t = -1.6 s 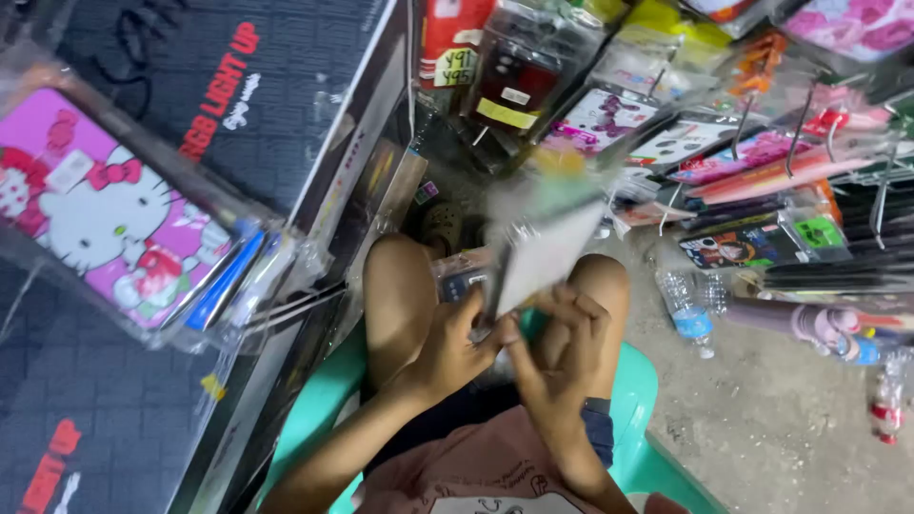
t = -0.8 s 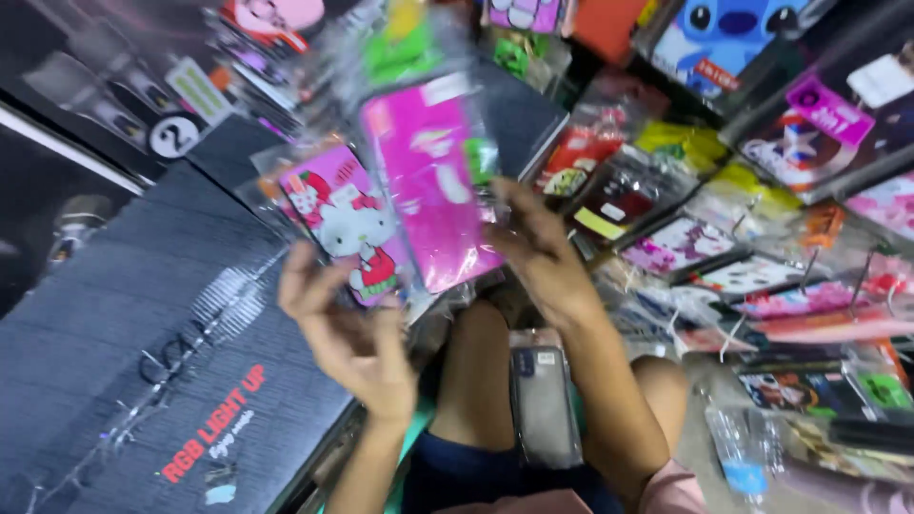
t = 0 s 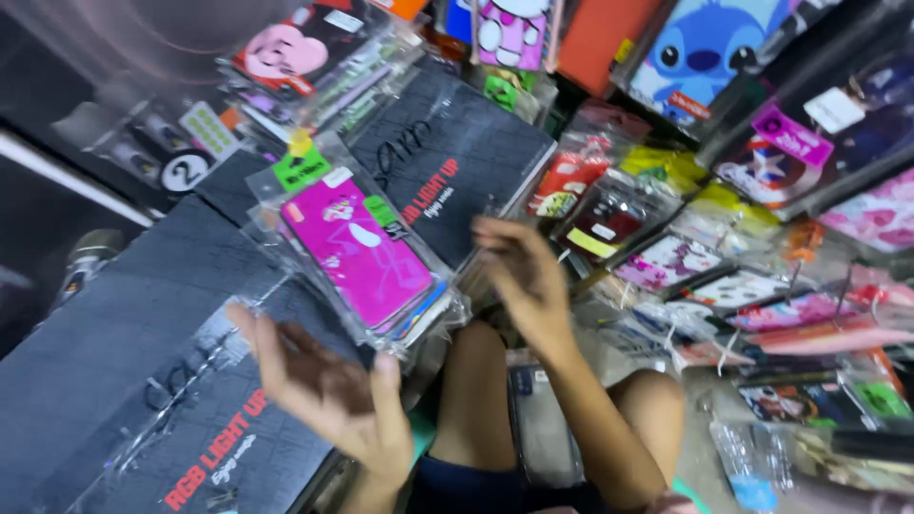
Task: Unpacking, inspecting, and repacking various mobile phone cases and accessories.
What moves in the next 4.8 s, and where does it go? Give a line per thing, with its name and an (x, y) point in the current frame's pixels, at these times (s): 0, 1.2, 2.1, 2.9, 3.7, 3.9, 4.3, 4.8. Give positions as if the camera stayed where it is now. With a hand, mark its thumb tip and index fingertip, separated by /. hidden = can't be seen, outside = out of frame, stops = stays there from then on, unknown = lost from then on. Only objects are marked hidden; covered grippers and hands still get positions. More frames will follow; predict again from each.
navy-edged translucent phone case: (544, 425) (569, 408) (592, 431) (537, 335) (540, 328) (540, 331) (541, 333) (524, 324)
clear plastic sleeve with yellow sticker: (544, 420) (569, 400) (591, 422) (539, 322) (535, 321) (537, 325) (539, 327) (523, 320)
white foam insert: hidden hidden hidden (534, 336) (535, 332) (534, 336) (536, 336) (514, 328)
left hand: (386, 346)/(265, 317) (561, 364)/(569, 342) (562, 366)/(569, 345) (530, 324)/(571, 323) (530, 336)/(558, 308) (529, 334)/(565, 316) (526, 336)/(571, 320) (490, 305)/(541, 297)
right hand: (486, 262)/(486, 224) (570, 426)/(598, 405) (598, 432)/(613, 421) (527, 417)/(539, 377) (532, 418)/(550, 395) (540, 417)/(554, 407) (543, 418)/(553, 415) (520, 459)/(549, 444)

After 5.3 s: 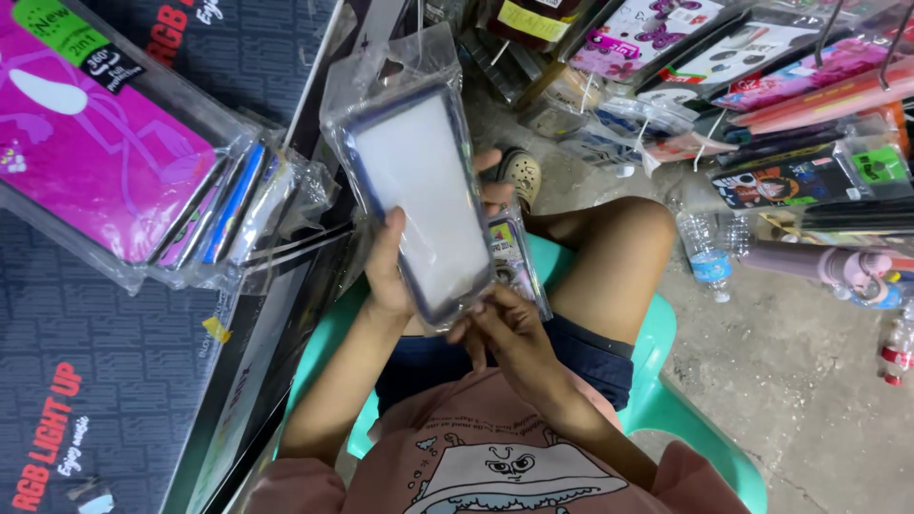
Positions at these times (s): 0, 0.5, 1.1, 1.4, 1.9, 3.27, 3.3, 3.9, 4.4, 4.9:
navy-edged translucent phone case: (421, 203) (457, 213) (472, 259) (553, 283) (639, 220) (435, 218) (436, 219) (438, 228) (431, 222) (432, 231)
clear plastic sleeve with yellow sticker: (414, 186) (451, 193) (394, 194) (392, 179) (482, 227) (473, 319) stops
white foam insert: (421, 198) (459, 207) (480, 263) (553, 281) (639, 219) (435, 213) (435, 214) (517, 174) (516, 186) (516, 189)
left hand: (392, 208)/(470, 149) (438, 236)/(499, 164) (339, 195)/(399, 120) (321, 191)/(383, 117) (475, 221)/(490, 206) (369, 176)/(475, 167) (372, 178)/(482, 175) (359, 166)/(459, 162) (351, 164)/(451, 153) (358, 172)/(454, 165)
right hand: (475, 308)/(460, 299) (495, 301)/(491, 280) (548, 308)/(554, 267) (610, 304)/(612, 276) (657, 289)/(673, 259) (464, 299)/(509, 231) (465, 299)/(506, 230) (568, 242)/(553, 225) (565, 246)/(570, 223) (564, 244)/(563, 220)

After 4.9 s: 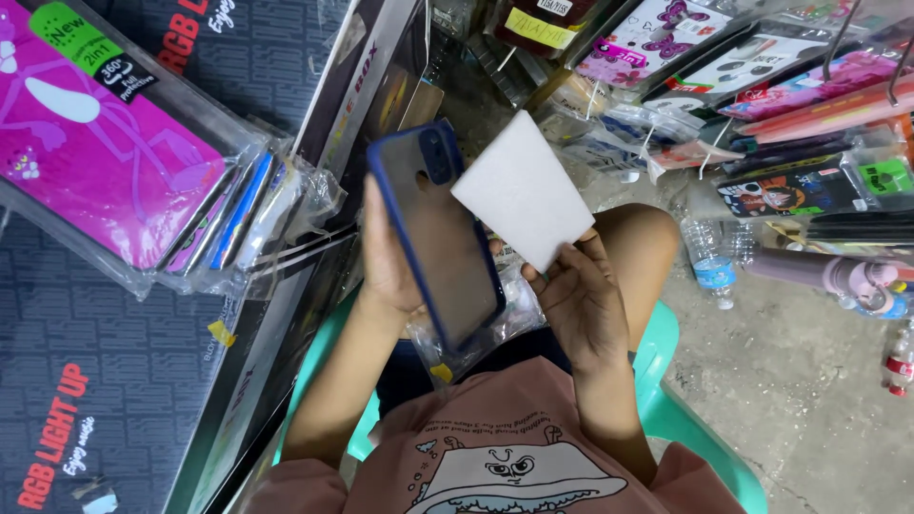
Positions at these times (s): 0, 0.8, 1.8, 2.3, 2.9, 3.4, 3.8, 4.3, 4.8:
navy-edged translucent phone case: (438, 234) (476, 198) (465, 195) (447, 201) (426, 232) (449, 242) (446, 234) (463, 241) (549, 213)
white foam insert: (523, 193) (548, 169) (530, 169) (506, 180) (489, 201) (445, 222) (445, 228) (460, 235) (550, 204)
left hand: (366, 174)/(461, 169) (436, 186)/(438, 149) (441, 183)/(430, 149) (414, 168)/(398, 135) (366, 172)/(446, 169) (376, 159)/(424, 138) (369, 159)/(418, 134) (406, 171)/(437, 145) (484, 234)/(461, 182)
right hand: (570, 249)/(569, 225) (574, 244)/(571, 221) (560, 252)/(564, 220) (534, 275)/(551, 255) (557, 262)/(569, 252) (500, 297)/(485, 270) (479, 308)/(456, 281) (499, 280)/(522, 229) (565, 256)/(579, 230)

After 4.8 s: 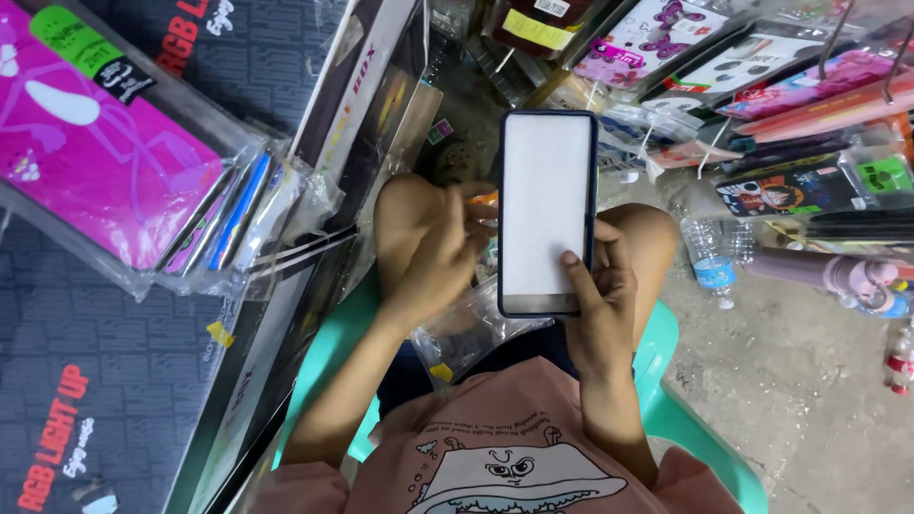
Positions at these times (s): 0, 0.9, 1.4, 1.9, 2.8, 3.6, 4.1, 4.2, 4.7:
navy-edged translucent phone case: (547, 213) (524, 222) (545, 215) (547, 215) (554, 238) (543, 322) (537, 313) (533, 305) (513, 269)
clear plastic sleeve with yellow sticker: (471, 328) (499, 324) (428, 152) (424, 145) (389, 173) (380, 167) (418, 146) (417, 131) (380, 117)
white foam insert: (547, 204) (524, 213) (548, 209) (550, 209) (557, 231) (540, 319) (536, 311) (530, 302) (510, 264)
left hand: (482, 235)/(458, 182) (495, 245)/(490, 245) (424, 191)/(437, 173) (420, 186)/(441, 160) (473, 257)/(421, 140) (440, 252)/(420, 132) (477, 274)/(458, 152) (475, 256)/(453, 155) (388, 195)/(434, 144)
right hand: (563, 256)/(577, 230) (538, 270)/(557, 240) (545, 267)/(535, 228) (547, 261)/(544, 223) (568, 290)/(551, 241) (585, 331)/(554, 281) (578, 322)/(554, 271) (572, 317)/(551, 263) (553, 290)/(550, 232)

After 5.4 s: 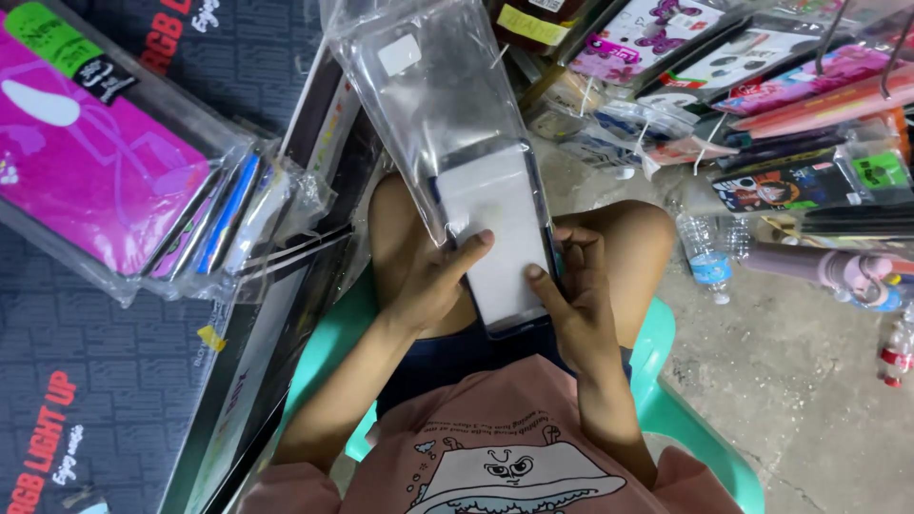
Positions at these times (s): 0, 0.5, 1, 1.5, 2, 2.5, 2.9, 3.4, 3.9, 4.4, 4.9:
navy-edged translucent phone case: (497, 237) (508, 229) (507, 223) (508, 219) (496, 174) (497, 184) (505, 180) (513, 188) (527, 150) (535, 127) outside
clear plastic sleeve with yellow sticker: (446, 121) (481, 151) (469, 157) (480, 165) (491, 171) (494, 185) (501, 177) (510, 181) (524, 143) (566, 129) outside
white foam insert: (496, 233) (507, 223) (504, 216) (504, 211) (496, 170) (493, 176) (503, 173) (511, 181) (528, 147) hidden hidden
left hand: (487, 241)/(493, 203) (509, 271)/(502, 206) (481, 279)/(480, 197) (481, 281)/(485, 208) (505, 295)/(518, 220) (503, 298)/(515, 231) (491, 246)/(511, 207) (492, 246)/(519, 219) (504, 266)/(492, 198) (439, 265)/(428, 190) (42, 248)/outside
right hand: (529, 271)/(554, 234) (541, 260)/(559, 233) (555, 323)/(569, 212) (542, 329)/(574, 215) (534, 273)/(570, 235) (507, 319)/(530, 237) (527, 286)/(530, 250) (549, 253)/(565, 240) (557, 247)/(586, 208) (469, 243)/(471, 226) (221, 155)/outside

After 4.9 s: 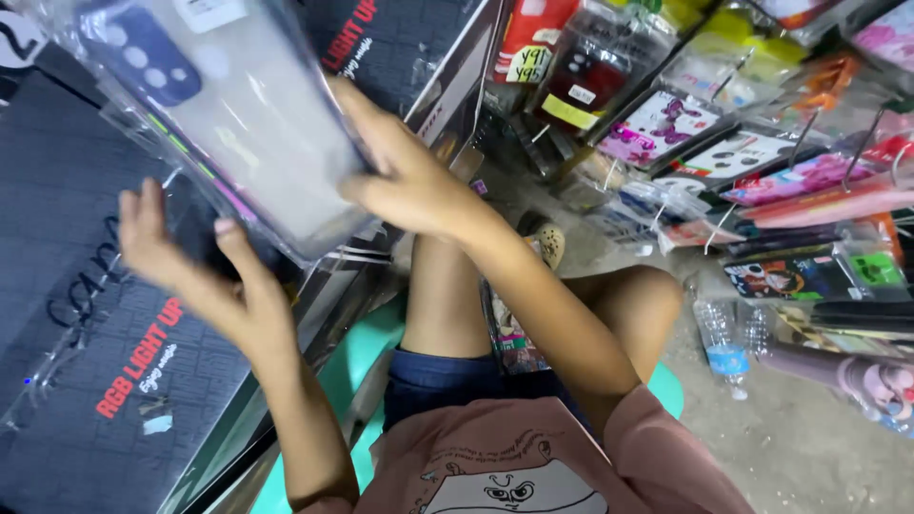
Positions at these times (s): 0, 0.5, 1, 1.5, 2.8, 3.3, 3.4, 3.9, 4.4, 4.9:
navy-edged translucent phone case: (228, 114) (204, 104) (260, 143) stops
clear plastic sleeve with yellow sticker: (221, 107) (195, 94) (251, 135) stops
packaged cartoon phone case with barcode label: (514, 331) (514, 331) (514, 331) (527, 284) (469, 214) (456, 232) (460, 233) (457, 230) (468, 237) (463, 236)
left hand: (220, 218)/(161, 199) (212, 190)/(149, 153) (245, 249)/(138, 237) (509, 311)/(512, 271) (437, 193)/(488, 177) (427, 199)/(501, 213) (426, 201)/(500, 215) (418, 194)/(479, 196) (432, 202)/(489, 198) (415, 203)/(470, 195)
right hand: (339, 177)/(322, 69) (269, 104)/(239, 4) (420, 132)/(420, 78) (528, 314)/(552, 273) (469, 296)/(481, 241) (472, 308)/(480, 292) (477, 308)/(479, 293) (466, 336)/(479, 329) (484, 337)/(487, 322) (485, 331)/(485, 314)

